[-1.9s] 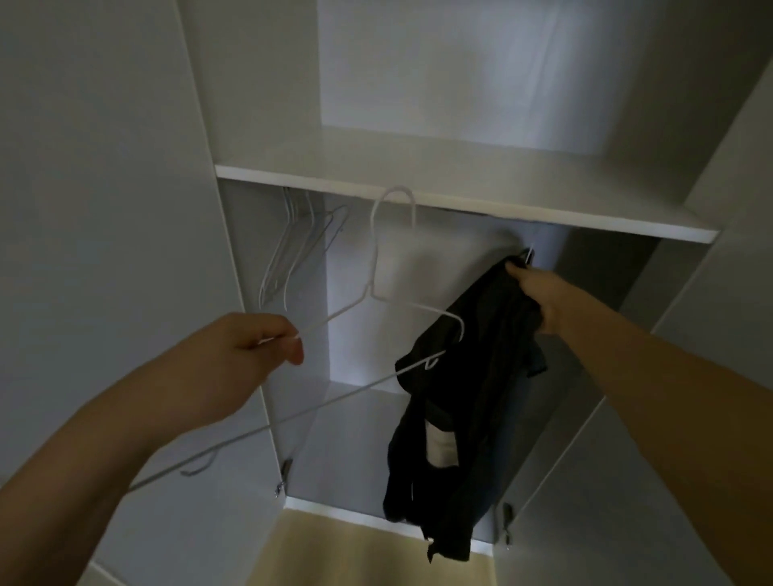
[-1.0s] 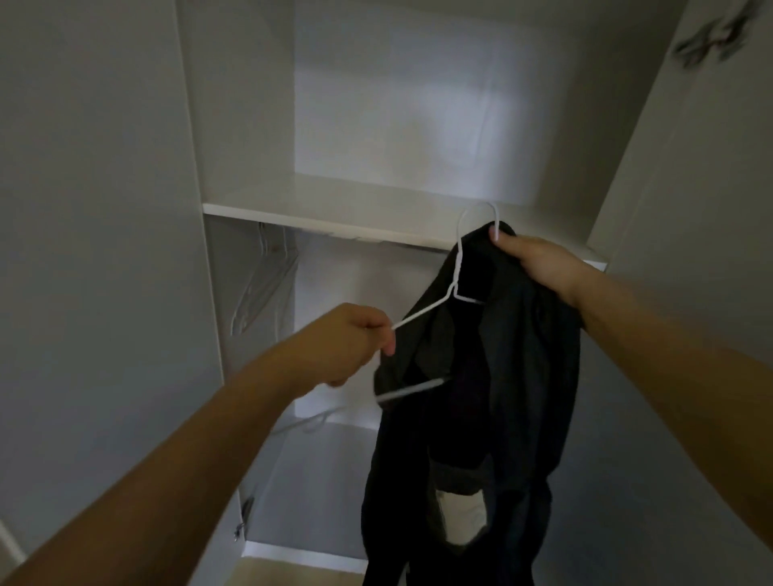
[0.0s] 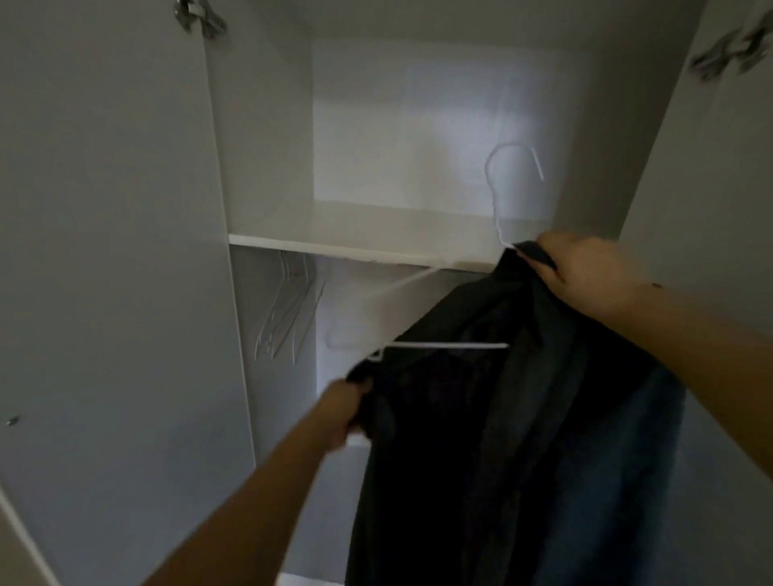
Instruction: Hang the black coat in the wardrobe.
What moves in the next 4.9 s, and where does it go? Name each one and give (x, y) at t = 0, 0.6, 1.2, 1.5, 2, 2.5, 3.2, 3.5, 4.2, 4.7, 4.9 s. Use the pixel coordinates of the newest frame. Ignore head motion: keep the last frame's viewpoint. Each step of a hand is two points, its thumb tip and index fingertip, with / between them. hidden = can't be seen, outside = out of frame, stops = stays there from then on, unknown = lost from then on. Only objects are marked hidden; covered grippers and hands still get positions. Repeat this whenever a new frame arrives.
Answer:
black coat: (513, 429) (476, 403) (463, 358) (467, 355) (468, 360) (510, 401) (527, 418) (524, 424) (496, 429) stops
white wire hanger: (498, 256) (503, 248) (465, 191) (493, 168) (501, 162) (572, 219) (545, 254) (572, 257) (576, 283) (564, 286) (553, 289)
left hand: (371, 386)/(380, 393) (417, 218)/(425, 223) (458, 150)/(466, 173) (494, 126)/(503, 145) (488, 402)/(430, 325) (410, 271)/(409, 280) (520, 302)/(517, 283) (428, 393)/(427, 384) (475, 291)/(508, 281) (443, 330)/(439, 322) (425, 313)/(418, 315)
right hand: (521, 257)/(546, 263) (525, 253)/(545, 266) (499, 227)/(488, 199) (462, 215)/(468, 226) (484, 213)/(486, 219) (563, 265)/(577, 223) (546, 292)/(544, 314) (575, 298)/(568, 309) (533, 369)/(533, 290) (573, 303)/(554, 311) (558, 318)/(544, 306)

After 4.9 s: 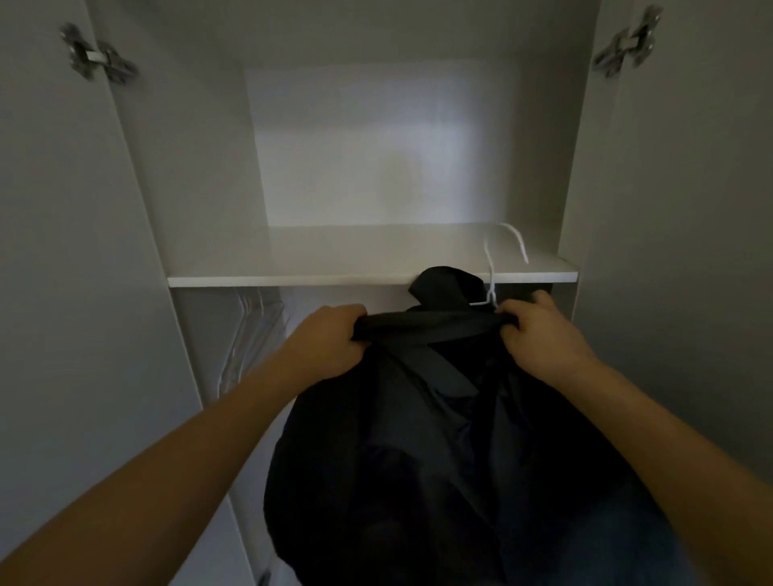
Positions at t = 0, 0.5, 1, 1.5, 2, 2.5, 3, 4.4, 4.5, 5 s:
black coat: (453, 447) (412, 444) (470, 443) (460, 447) (481, 458) (466, 461) (464, 464) (434, 498) (435, 497) (456, 504)
white wire hanger: (492, 295) (441, 248) (487, 286) (509, 293) (510, 301) (520, 309) (514, 309) (493, 337) (493, 335) (478, 342)
left hand: (368, 336)/(361, 338) (425, 319)/(429, 315) (356, 385)/(343, 394) (347, 361)/(363, 358) (367, 355)/(371, 329) (366, 335)/(370, 350) (357, 335)/(372, 325) (443, 355)/(465, 365) (453, 356)/(475, 363) (462, 356)/(466, 336)
right hand: (499, 324)/(486, 313) (439, 348)/(446, 327) (498, 326)/(486, 330) (516, 334)/(509, 334) (514, 341)/(504, 339) (520, 350)/(513, 345) (513, 349)/(501, 343) (485, 387)/(460, 348) (481, 386)/(464, 346) (457, 373)/(458, 370)

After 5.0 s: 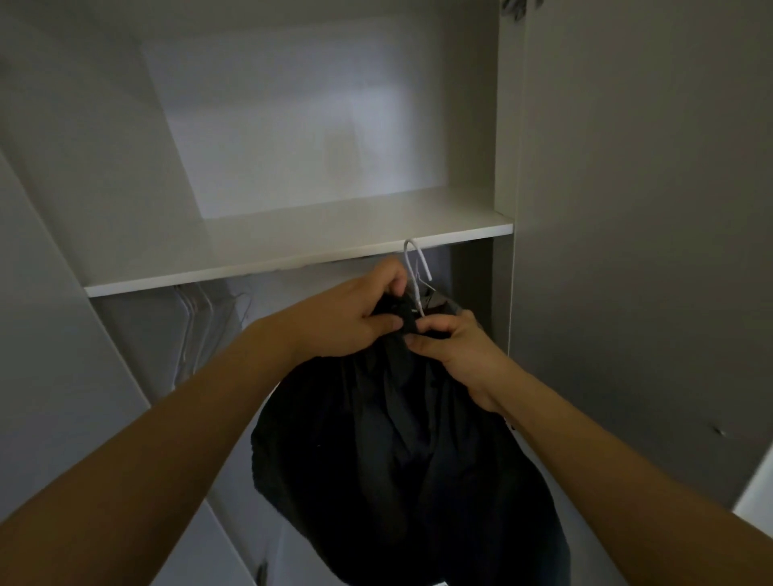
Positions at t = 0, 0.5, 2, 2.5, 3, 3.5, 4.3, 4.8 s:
black coat: (411, 459) (402, 458) (416, 471) (418, 474) (437, 485) (453, 499) (446, 505) (433, 483)
white wire hanger: (418, 302) (433, 300) (397, 325) (405, 334) (400, 340) (405, 345) (404, 343) (407, 330)
left hand: (402, 318)/(400, 298) (401, 304)/(398, 310) (403, 358)/(404, 364) (398, 352)/(390, 353) (375, 341)/(375, 339) (402, 354)/(404, 351) (408, 374)/(406, 370) (412, 369)/(404, 364)
right hand: (401, 336)/(403, 333) (413, 326)/(423, 342) (411, 345)/(393, 335) (415, 352)/(415, 357) (413, 351)/(413, 368) (414, 366)/(412, 372) (419, 364)/(417, 376) (413, 351)/(410, 361)

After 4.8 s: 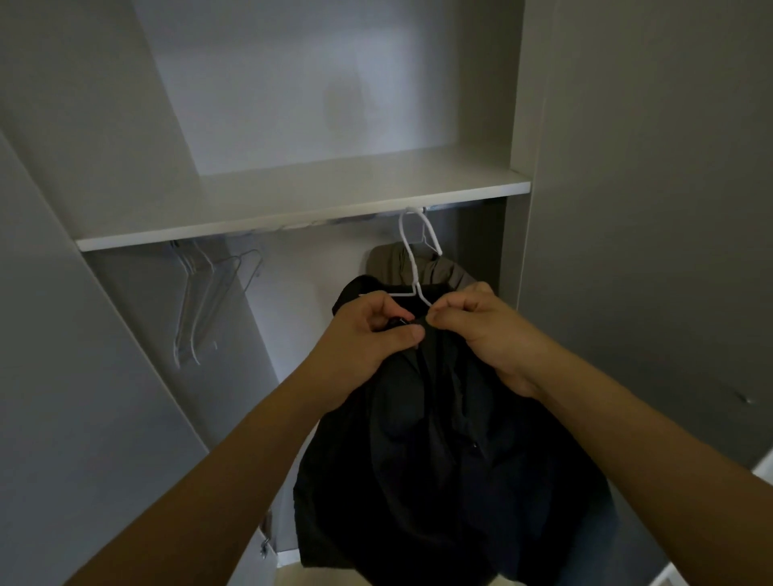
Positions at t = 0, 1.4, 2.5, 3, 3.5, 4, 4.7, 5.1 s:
black coat: (441, 447) (446, 420) (435, 444) (415, 416) (435, 424) (397, 434) (438, 382) (445, 420)
white wire hanger: (417, 290) (439, 247) (430, 301) (455, 264) (440, 261) (449, 244) (424, 212) (470, 258)
left hand: (422, 331)/(413, 326) (420, 359)/(417, 359) (371, 273)/(378, 287) (279, 281)/(265, 269) (416, 311)/(409, 335) (333, 340)/(327, 359) (375, 292)/(382, 284) (281, 259)/(299, 269)
right hand: (422, 313)/(419, 323) (433, 260)/(429, 272) (433, 334)/(442, 349) (457, 299)/(459, 307) (442, 292)/(449, 308) (448, 268)/(448, 281) (423, 252)/(428, 263) (472, 284)/(462, 270)

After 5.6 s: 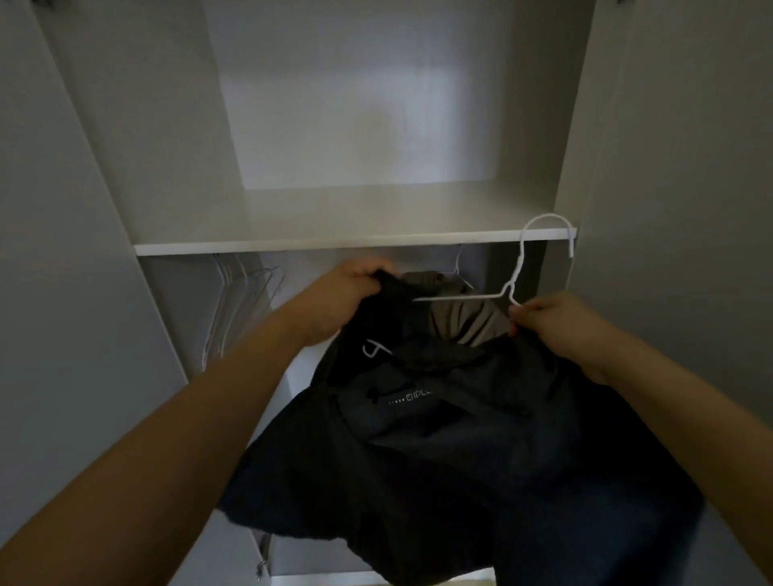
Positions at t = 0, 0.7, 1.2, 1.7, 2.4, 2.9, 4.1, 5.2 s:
black coat: (477, 447) (474, 462) (469, 430) (485, 461) (411, 540) (416, 500) (408, 469) (382, 496)
white wire hanger: (507, 292) (489, 326) (518, 249) (566, 267) (432, 397) (425, 352) (397, 331) (382, 354)
left hand: (377, 292)/(402, 287) (438, 361)/(443, 368) (387, 407)/(387, 384) (407, 419)/(407, 427) (394, 427)/(394, 423) (376, 411)/(370, 405) (356, 383)/(354, 378) (368, 376)/(368, 382)
right hand: (508, 308)/(507, 338) (475, 294)/(463, 330) (497, 287)/(488, 299) (560, 326)/(551, 295) (408, 462)/(407, 434) (411, 397)/(415, 388) (400, 362)/(411, 370) (392, 376)/(382, 385)

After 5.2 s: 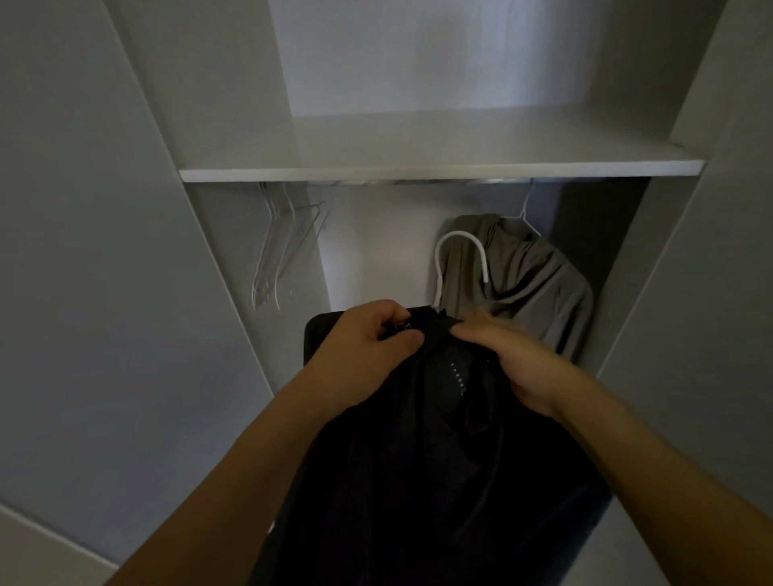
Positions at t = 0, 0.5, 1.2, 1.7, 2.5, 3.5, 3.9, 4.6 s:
black coat: (429, 459) (435, 454) (444, 458) (442, 456) (438, 426) (440, 448) (405, 437) (359, 440)
white wire hanger: (437, 306) (432, 306) (440, 318) (435, 317) (479, 279) (421, 280) (397, 272) (447, 276)
left hand: (420, 329)/(419, 336) (387, 346)/(400, 340) (427, 355)/(416, 364) (415, 352)/(406, 362) (376, 385)/(369, 399) (395, 359)/(387, 359) (360, 369)/(337, 383) (282, 332)/(269, 362)
right hand: (448, 332)/(434, 340) (430, 335)/(450, 367) (441, 361)/(427, 344) (414, 379)/(432, 366) (469, 323)/(470, 330) (413, 302)/(420, 326) (384, 294)/(388, 322) (434, 300)/(430, 298)

